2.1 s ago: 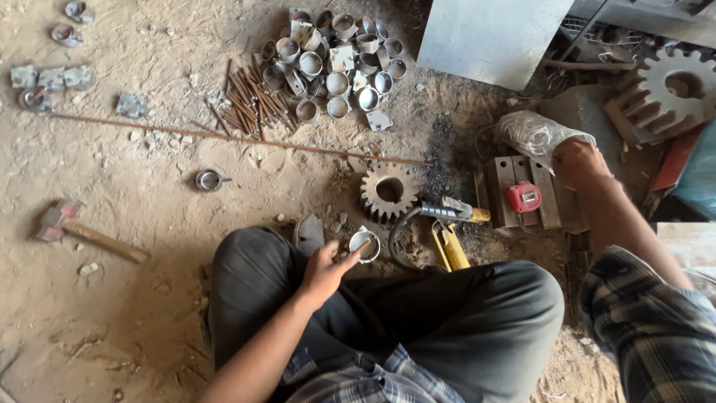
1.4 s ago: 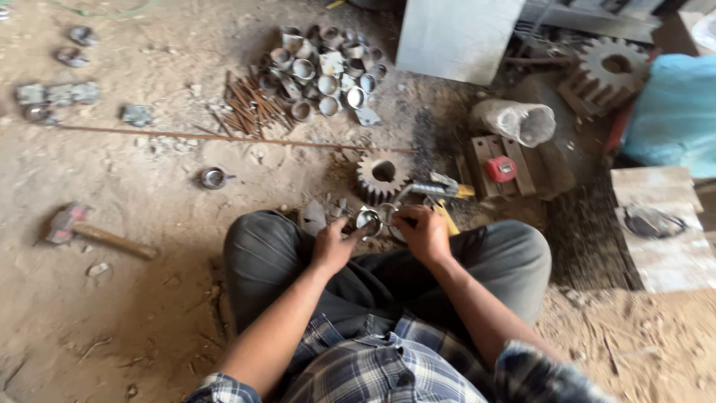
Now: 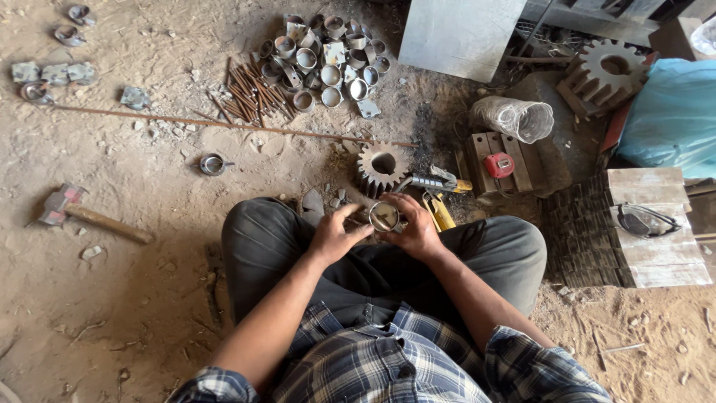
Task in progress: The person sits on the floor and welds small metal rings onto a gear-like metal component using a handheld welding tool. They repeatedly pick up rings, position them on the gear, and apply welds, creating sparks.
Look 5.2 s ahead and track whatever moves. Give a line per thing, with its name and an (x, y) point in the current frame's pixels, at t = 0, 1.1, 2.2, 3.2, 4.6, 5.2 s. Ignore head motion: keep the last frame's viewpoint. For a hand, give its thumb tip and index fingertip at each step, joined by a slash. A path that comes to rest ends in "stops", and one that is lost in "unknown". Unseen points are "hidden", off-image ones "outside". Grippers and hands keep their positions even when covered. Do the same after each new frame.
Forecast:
short rusty metal pin: (360, 222) (368, 216) (376, 214) stops
left hand: (369, 228)/(362, 211) (366, 219)/(363, 212) (361, 216)/(359, 215) (361, 217)/(361, 217) (364, 218)/(359, 231) (363, 216)/(360, 220)

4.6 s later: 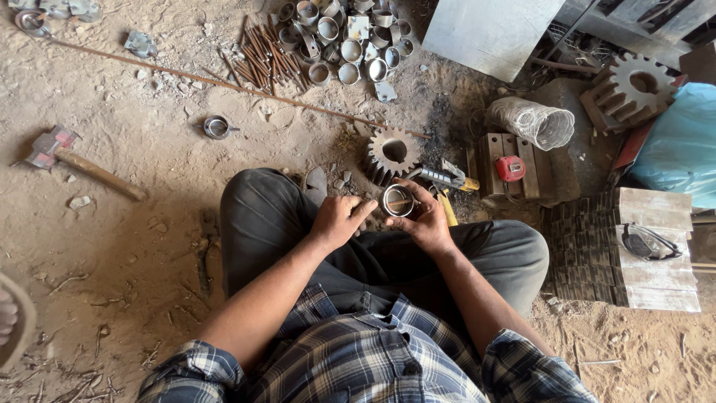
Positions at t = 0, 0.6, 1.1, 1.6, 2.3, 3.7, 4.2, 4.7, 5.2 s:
wide metal ring sleeve: (398, 200) (399, 200) (398, 201) (398, 200) (397, 199) (395, 210) (395, 211) (394, 210) (423, 151)
thin metal ring: (398, 201) (399, 201) (398, 202) (397, 201) (395, 200) (393, 209) (392, 209) (390, 208) (420, 149)
short rusty metal pin: (390, 203) (389, 201) (388, 202) (386, 201) (383, 202) (367, 210) (370, 208) (371, 206) hidden
left hand: (375, 203)/(367, 216) (375, 202)/(370, 206) (376, 205)/(370, 211) (375, 207)/(371, 205) (370, 204)/(373, 207) (374, 213)/(378, 209) (377, 212)/(376, 206) (374, 212)/(373, 196) (372, 220)/(369, 192)
right hand: (389, 222)/(397, 182) (389, 220)/(398, 181) (387, 223)/(398, 182) (387, 222)/(398, 182) (385, 222)/(396, 181) (381, 235)/(393, 188) (379, 234)/(390, 191) (377, 231)/(391, 188) (402, 169)/(425, 136)

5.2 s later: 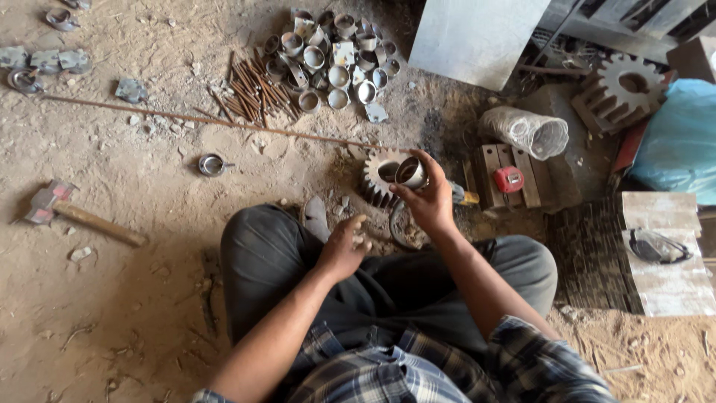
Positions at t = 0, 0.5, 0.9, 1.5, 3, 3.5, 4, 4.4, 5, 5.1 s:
wide metal ring sleeve: (411, 172) (393, 178) (394, 180) (394, 179) (392, 175) (384, 184) (391, 189) (395, 187) (388, 219) (385, 220)
thin metal ring: (407, 170) hidden hidden hidden hidden hidden hidden (393, 184) (388, 219) (385, 220)
short rusty metal pin: hidden hidden hidden hidden hidden hidden hidden (385, 184) (372, 224) (372, 224)
left hand: (368, 244)/(363, 216) (369, 245)/(362, 218) (369, 245)/(363, 217) (370, 245)/(363, 218) (368, 247)/(365, 221) (370, 248)/(368, 223) (369, 246)/(365, 222) (365, 239)/(356, 215) (357, 230)/(359, 225) (355, 229)/(355, 223)
right hand: (392, 192)/(410, 157) (380, 188)/(400, 158) (378, 191)/(397, 162) (379, 189)/(396, 163) (380, 187)/(399, 157) (373, 197)/(386, 167) (382, 197)/(394, 172) (397, 197)/(397, 173) (386, 242)/(384, 200) (384, 244)/(385, 203)

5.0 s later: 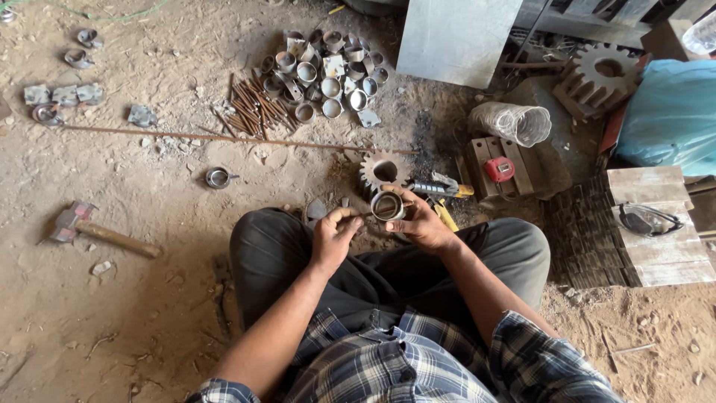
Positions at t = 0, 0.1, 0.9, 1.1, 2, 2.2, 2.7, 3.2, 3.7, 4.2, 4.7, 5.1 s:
wide metal ring sleeve: (387, 206) (384, 207) (376, 211) (376, 209) (373, 214) stops
thin metal ring: (387, 206) (384, 207) (376, 211) (376, 209) (373, 215) stops
left hand: (359, 220)/(360, 216) (357, 220)/(357, 214) (359, 220)/(356, 210) (362, 221)/(355, 202) stops
right hand: (386, 227)/(382, 189) (385, 228)/(383, 192) (378, 230)/(377, 199) (377, 230)/(377, 198) (392, 214)/(387, 207) (392, 214)/(386, 212) (392, 211)/(386, 215) (405, 197)/(391, 208) (391, 211)/(385, 210) (391, 211)/(386, 213) (396, 205)/(387, 212) (398, 202)/(386, 207)

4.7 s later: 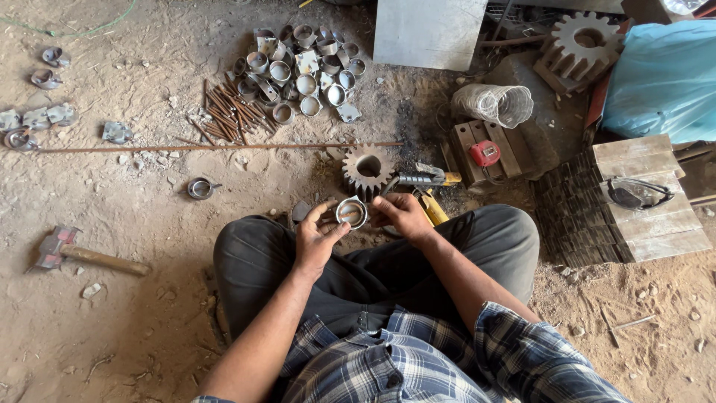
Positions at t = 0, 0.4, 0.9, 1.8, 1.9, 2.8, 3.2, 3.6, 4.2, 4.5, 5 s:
wide metal ring sleeve: (351, 213) (352, 213) (359, 218) (367, 174) stops
thin metal ring: (351, 214) (352, 214) (359, 218) (367, 174) stops
short rusty metal pin: (343, 216) (345, 216) (352, 220) (366, 177) stops
yellow welding electrode holder: (432, 177) (432, 177) (432, 177) (432, 177) (432, 177) (434, 179) (440, 161) (434, 180) (419, 198) stops
left hand: (347, 224)/(337, 201) (348, 224)/(338, 201) (352, 227)/(334, 201) (355, 223)/(343, 206) (355, 223)/(343, 206) (343, 234)/(336, 215) (348, 235)/(343, 216) (348, 237)/(343, 220) (355, 227)/(348, 207) (354, 209)/(354, 181) (336, 207)/(356, 183)
right hand: (378, 199)/(371, 207) (379, 196)/(369, 201) (371, 215)/(370, 207) (379, 173)/(382, 171) (384, 172)/(384, 170) (420, 166)/(417, 172) (419, 163)/(419, 169) (419, 192)/(434, 190) (400, 203)/(409, 205) (398, 206)/(408, 207) (393, 206)/(405, 208)

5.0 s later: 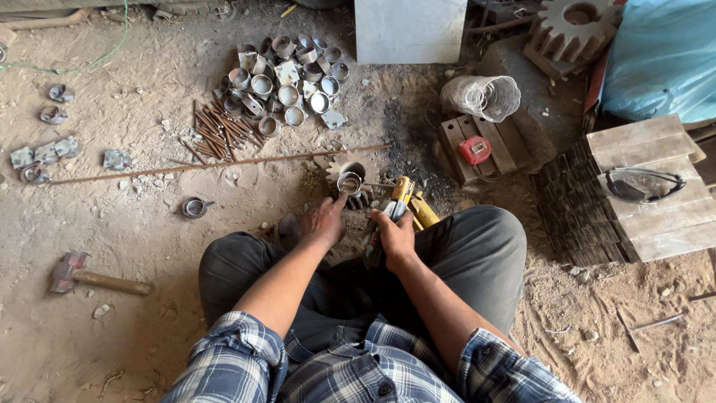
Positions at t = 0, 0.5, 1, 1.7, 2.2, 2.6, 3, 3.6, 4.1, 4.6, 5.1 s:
left hand: (324, 216)/(343, 189) (325, 216)/(342, 193) (323, 219)/(342, 192) (324, 221)/(344, 193) (337, 211)/(348, 191) (330, 219)/(349, 193) (330, 224)/(347, 195) (339, 221)/(350, 195) (331, 219)/(350, 192) stops

